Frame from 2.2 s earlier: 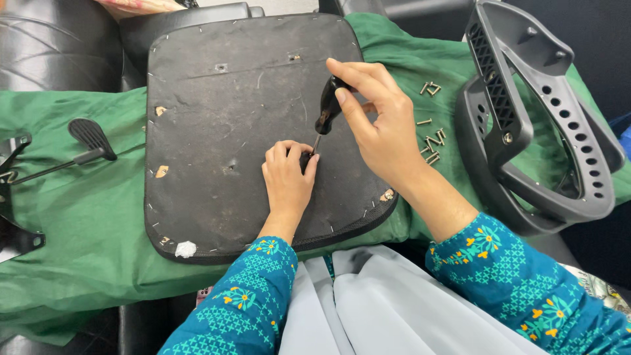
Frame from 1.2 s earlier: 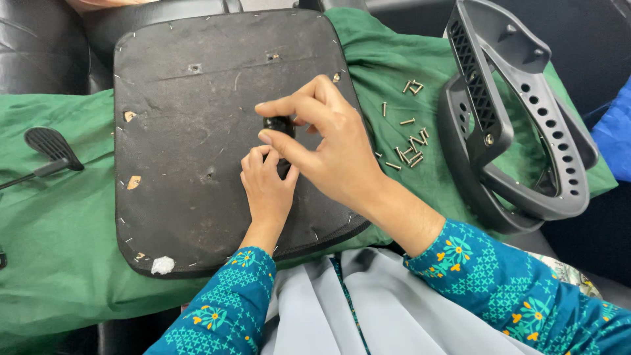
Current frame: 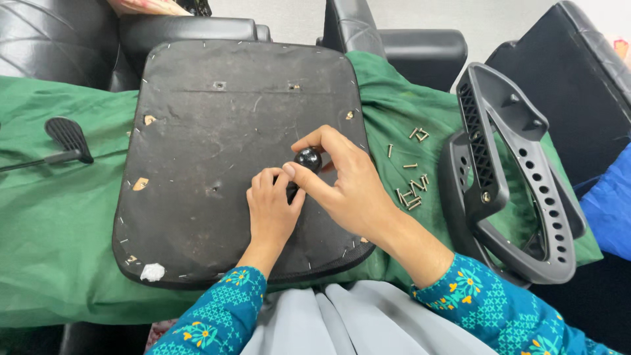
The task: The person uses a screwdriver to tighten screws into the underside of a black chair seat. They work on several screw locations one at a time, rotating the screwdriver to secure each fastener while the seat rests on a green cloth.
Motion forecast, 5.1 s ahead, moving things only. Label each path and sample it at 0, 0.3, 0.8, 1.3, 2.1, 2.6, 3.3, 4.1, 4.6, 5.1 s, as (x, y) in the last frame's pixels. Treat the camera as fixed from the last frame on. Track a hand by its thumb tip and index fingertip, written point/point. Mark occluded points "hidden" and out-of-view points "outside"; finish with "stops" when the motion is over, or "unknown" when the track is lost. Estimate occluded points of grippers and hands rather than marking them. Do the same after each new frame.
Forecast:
black-handled screwdriver: (307, 164) (310, 158) (319, 167) (327, 164) (331, 165) (326, 171) (327, 162) (321, 165) (324, 170) (332, 172)
left hand: (303, 190)/(292, 170) (305, 188)/(296, 182) (305, 189)/(296, 185) (306, 190)/(292, 182) (303, 190)/(292, 187) stops
right hand: (292, 168)/(299, 151) (299, 150)/(292, 146) (335, 147)/(307, 135) (345, 144)/(323, 127) (350, 149)/(331, 119) (336, 157)/(321, 133) (338, 132)/(326, 129) (328, 146)/(308, 134) (333, 152)/(310, 135) (345, 155)/(325, 131)

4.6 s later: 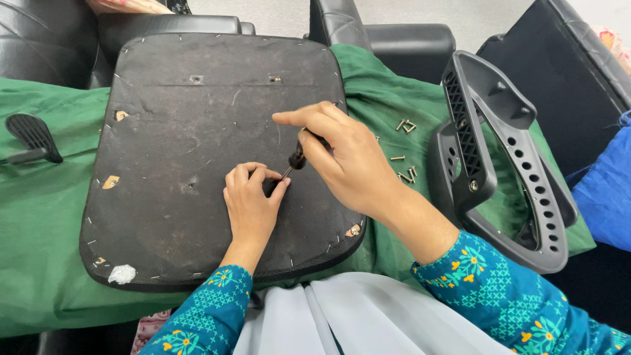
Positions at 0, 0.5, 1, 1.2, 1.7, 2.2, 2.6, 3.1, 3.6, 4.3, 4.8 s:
black-handled screwdriver: (300, 156) (308, 158) (305, 162) (298, 161) (303, 143) (304, 152) (298, 156) (298, 153) (304, 159) (307, 156) (300, 153)
right hand: (308, 137)/(284, 118) (321, 139)/(299, 114) (308, 140)/(295, 129) (295, 136)/(285, 135) (322, 127)/(298, 104) (293, 133)/(307, 115) (292, 141)/(304, 120) (308, 139)/(295, 120) (295, 143)/(308, 122) (317, 141)/(308, 115) (300, 137)/(301, 112)

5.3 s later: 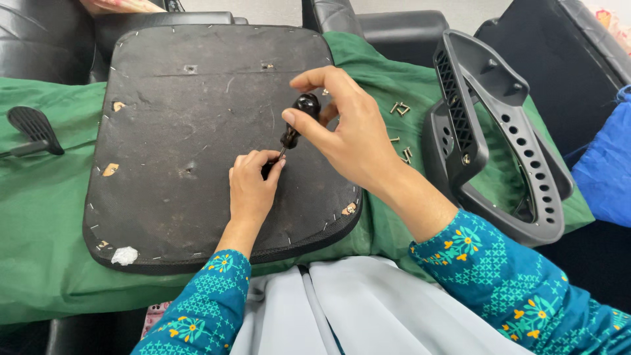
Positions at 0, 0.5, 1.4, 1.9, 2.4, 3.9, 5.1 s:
black-handled screwdriver: (295, 128) (293, 131) (291, 125) (293, 132) (331, 148) (396, 151) (326, 136)
left hand: (283, 161)/(280, 158) (283, 161)/(280, 158) (283, 161)/(280, 157) (282, 163)/(281, 158) (283, 163)/(275, 152) (344, 180)/(332, 154) (292, 167)/(291, 149)
right hand: (291, 115)/(297, 88) (291, 113)/(306, 92) (307, 115)/(293, 84) (291, 115)/(318, 96) (343, 136)/(337, 129) (386, 177)/(397, 175) (308, 167)/(323, 161)

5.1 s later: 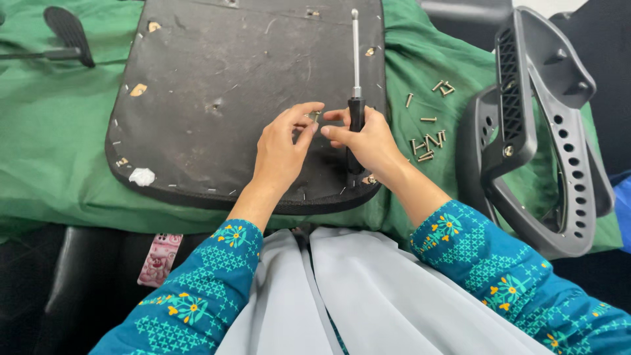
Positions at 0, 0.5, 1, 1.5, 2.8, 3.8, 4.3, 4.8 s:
black-handled screwdriver: (356, 101) (347, 107) (346, 104) (353, 103) (292, 125) (243, 54) (220, 49) (214, 36)
silver screw: (317, 116) (291, 146) (290, 161) (291, 162) (212, 98) (214, 102) (202, 100) (213, 93)
left hand: (315, 127)/(317, 107) (290, 142)/(287, 134) (292, 159)/(289, 152) (293, 160)/(288, 155) (210, 97)/(206, 91) (221, 103)/(213, 98) (220, 101)/(212, 100) (224, 98)/(219, 97)
right hand: (330, 130)/(348, 127) (328, 127)/(338, 128) (327, 122)/(336, 123) (336, 106)/(341, 117) (289, 139)/(290, 137) (251, 59)/(256, 20) (212, 41)/outside (205, 41)/outside

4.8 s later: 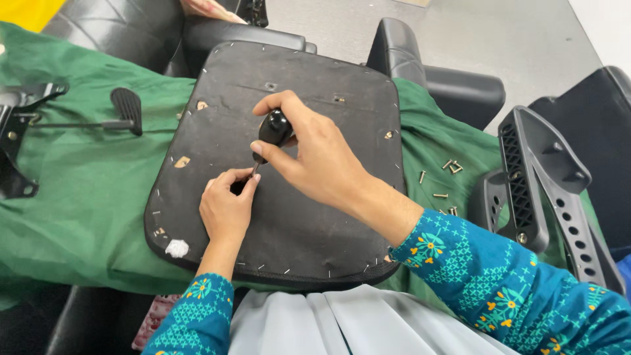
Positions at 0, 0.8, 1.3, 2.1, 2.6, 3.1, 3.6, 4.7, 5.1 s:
black-handled screwdriver: (267, 142) (259, 142) (254, 149) (256, 146) (244, 141) (253, 145) (252, 146) (245, 144) (245, 148)
right hand: (259, 146)/(263, 113) (255, 114)/(245, 88) (249, 119)/(229, 96) (261, 120)/(249, 80) (244, 121)/(229, 91) (250, 123)/(231, 94) (248, 120)/(234, 91) (239, 126)/(221, 95) (243, 121)/(224, 96)

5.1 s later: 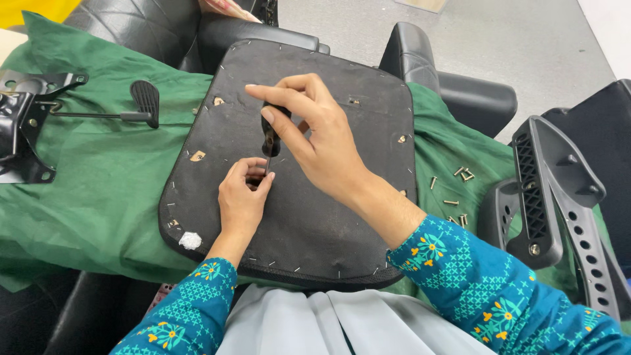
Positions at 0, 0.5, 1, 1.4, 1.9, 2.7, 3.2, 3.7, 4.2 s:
black-handled screwdriver: (271, 140) (267, 144) (259, 140) (258, 143) (257, 140) (262, 143) stops
right hand: (271, 114)/(254, 88) (264, 123)/(249, 95) (253, 122)/(240, 93) (250, 118)/(239, 94) (254, 114)/(240, 86) (255, 119)/(242, 93) (257, 113)/(243, 88) (251, 120)/(239, 95) (260, 115)/(244, 93)

